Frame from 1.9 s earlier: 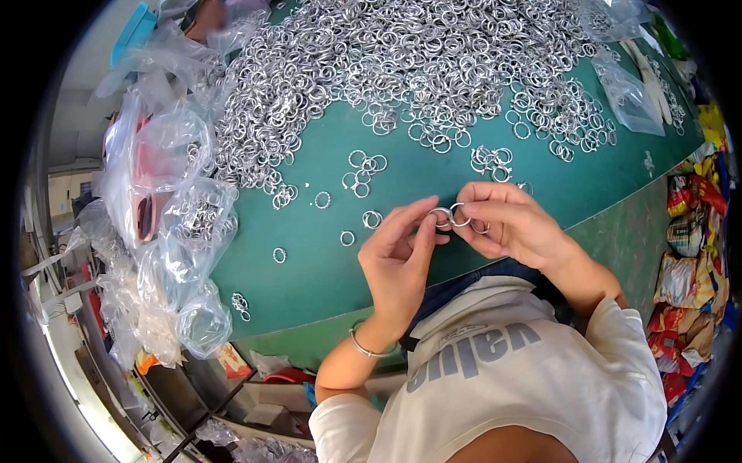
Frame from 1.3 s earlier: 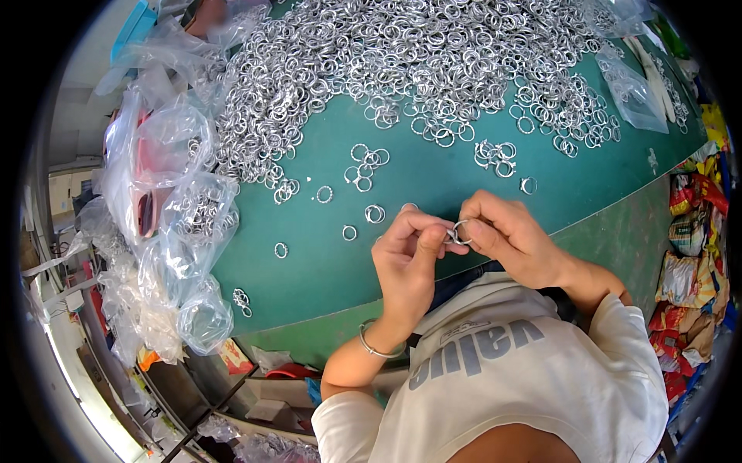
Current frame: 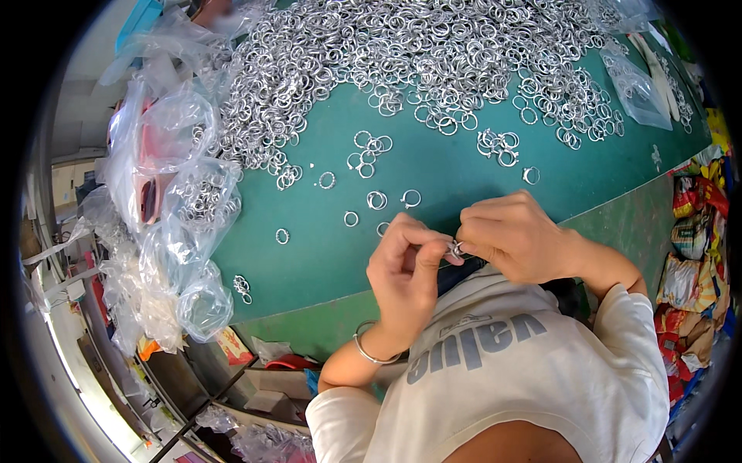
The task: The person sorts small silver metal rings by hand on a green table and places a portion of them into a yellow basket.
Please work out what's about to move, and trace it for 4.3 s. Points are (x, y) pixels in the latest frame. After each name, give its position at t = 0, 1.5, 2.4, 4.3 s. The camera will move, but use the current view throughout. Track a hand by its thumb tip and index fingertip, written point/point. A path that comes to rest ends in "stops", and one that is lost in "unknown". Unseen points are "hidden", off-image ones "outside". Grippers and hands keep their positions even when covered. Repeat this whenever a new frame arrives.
tangle of silver rings: (456, 249) (387, 229) hidden hidden
cluster of silver rings: (499, 146) (499, 146) (504, 149) (496, 163)
left hand: (440, 236)/(442, 239) (404, 208)/(408, 205) (493, 168)/(503, 149) (478, 159)/(498, 154)
right hand: (462, 243)/(476, 245) (528, 180)/(518, 207) (558, 160)/(546, 165) (669, 127)/(670, 129)

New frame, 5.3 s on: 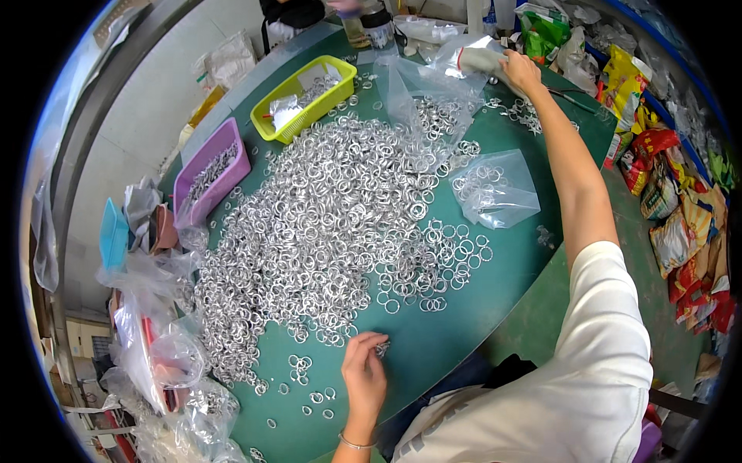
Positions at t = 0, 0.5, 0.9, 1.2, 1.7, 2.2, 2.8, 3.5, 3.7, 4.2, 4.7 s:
white work glove: (489, 63) (499, 80) stops
small handful of silver rings: hidden hidden hidden (514, 109) (497, 159) (439, 330) (447, 326) (383, 402) (376, 412) (370, 397) (385, 423)
cluster of silver rings: (380, 347) (376, 343) (388, 350) (387, 348) (389, 351) (387, 349) (387, 349) (383, 357) (386, 347) (377, 374) (363, 350)
left hand: (372, 349)/(384, 339) (371, 346)/(378, 333) (377, 353)/(382, 341) (388, 361)/(380, 345) (392, 356)/(388, 340) (429, 322)/(435, 301) (438, 338)/(442, 302) (366, 380)/(390, 381) (364, 388)/(385, 392) (388, 379)/(369, 369) (380, 402)/(391, 389)
right hand: (500, 59)/(505, 53) (487, 225)/(480, 227) (527, 134)/(529, 131) (509, 114)/(519, 113) (498, 162)/(498, 162) (455, 304)/(442, 304) (457, 283)/(420, 298) (385, 353)/(376, 344) (381, 342)/(377, 336) (376, 366)/(376, 367) (375, 357)/(365, 351)

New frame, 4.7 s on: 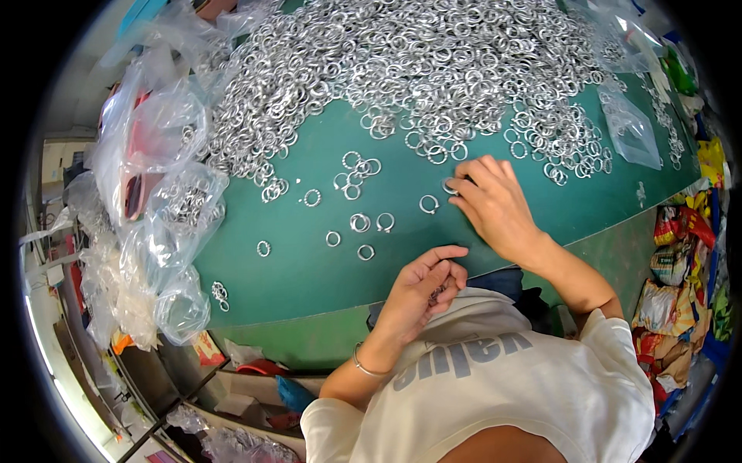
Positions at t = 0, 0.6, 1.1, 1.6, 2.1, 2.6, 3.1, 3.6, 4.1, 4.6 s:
cluster of silver rings: (452, 186) (493, 181) stops
bunch of linked silver rings: (354, 175) (354, 175) (340, 184) (308, 221) (331, 231) (399, 204) (401, 202) (411, 207) (413, 217) (418, 240)
left hand: (447, 261)/(463, 250) (360, 272)/(375, 267) (349, 193)/(345, 177) (317, 205)/(327, 212) (349, 221)/(351, 212) (408, 202)/(407, 190) (393, 199)/(396, 190) (396, 207)/(397, 196) (395, 222)/(402, 207) (399, 236)/(416, 221)
right hand: (459, 202)/(456, 188) (400, 240)/(386, 223) (397, 188)/(383, 172) (395, 206)/(371, 186) (423, 191)/(411, 179) (420, 190)/(412, 182) (413, 192)/(400, 190) (417, 204)/(416, 210) (418, 218)/(415, 226) (428, 246)/(441, 237)

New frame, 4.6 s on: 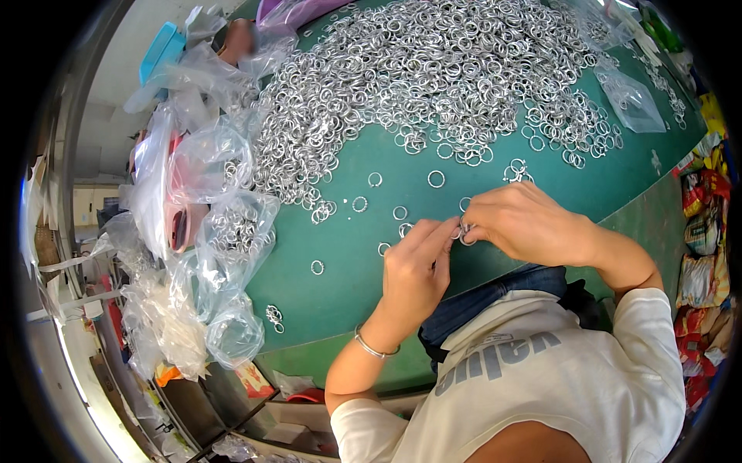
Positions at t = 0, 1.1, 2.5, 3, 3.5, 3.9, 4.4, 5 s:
bunch of linked silver rings: (463, 233) (470, 251) (466, 262) (462, 272) (456, 261) (454, 252) (449, 235) (443, 221)
left hand: (445, 235)/(458, 219) (464, 237)/(463, 268) (452, 247)/(455, 268) (454, 253)/(457, 274) (443, 255)/(452, 253) (450, 263)/(445, 241) (448, 233)/(441, 213) (448, 228)/(444, 221)
right hand: (472, 240)/(483, 231) (487, 251)/(492, 245) (468, 271)/(476, 272) (467, 273)/(473, 270) (463, 248)/(471, 280) (462, 253)/(457, 264) (462, 244)/(441, 222) (453, 223)/(452, 211)

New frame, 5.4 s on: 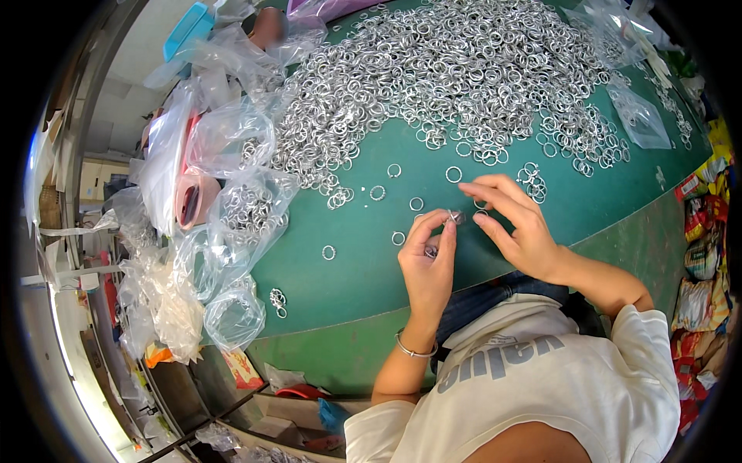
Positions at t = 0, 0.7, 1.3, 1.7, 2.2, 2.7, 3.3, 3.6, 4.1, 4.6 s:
bunch of linked silver rings: (453, 218) (455, 219) (458, 229) (453, 237) (459, 243) (460, 245) (468, 252) (465, 253) (466, 254) (439, 246)
left hand: (452, 222)/(452, 213) (461, 231)/(446, 220) (446, 229)/(449, 224) (438, 229)/(444, 223) (444, 232)/(452, 237) (446, 233)/(450, 238) (457, 239)/(456, 248) (452, 242)/(452, 249) (454, 245)/(451, 255) (416, 229)/(431, 234)
right hand: (479, 215)/(468, 190) (463, 217)/(461, 218) (462, 218)/(465, 230) (457, 231)/(461, 247) (465, 233)/(473, 250) (468, 239)/(471, 252) (477, 245)/(478, 257) (473, 251)/(478, 271) (471, 262)/(482, 272) (488, 220)/(470, 226)

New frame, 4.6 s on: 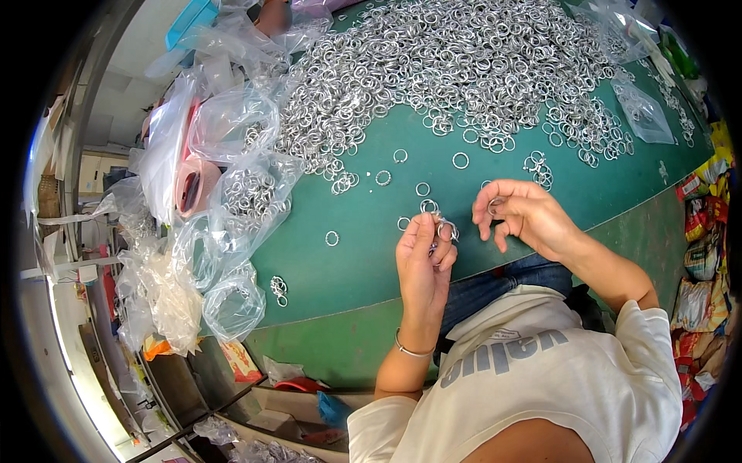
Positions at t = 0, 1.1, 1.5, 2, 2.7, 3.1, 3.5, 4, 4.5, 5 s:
bunch of linked silver rings: (445, 231) (457, 226) (460, 231) (462, 241) (462, 248) (463, 254) (462, 256) (414, 223) (405, 224) (405, 224)
left hand: (422, 214)/(437, 220) (429, 224)/(439, 208) (458, 236)/(454, 227) (453, 237)/(455, 247) (452, 238)/(457, 251) (455, 244)/(456, 254) (445, 240)/(459, 253) (403, 207)/(415, 214) (436, 227)/(463, 225) (427, 216)/(465, 189)
right hand: (495, 206)/(477, 211) (473, 216)/(474, 235) (471, 226)/(473, 239) (466, 239)/(477, 242) (465, 245)/(474, 245) (468, 257)/(479, 250) (470, 260)/(481, 254) (486, 190)/(474, 204) (472, 246)/(446, 228) (453, 250)/(440, 218)

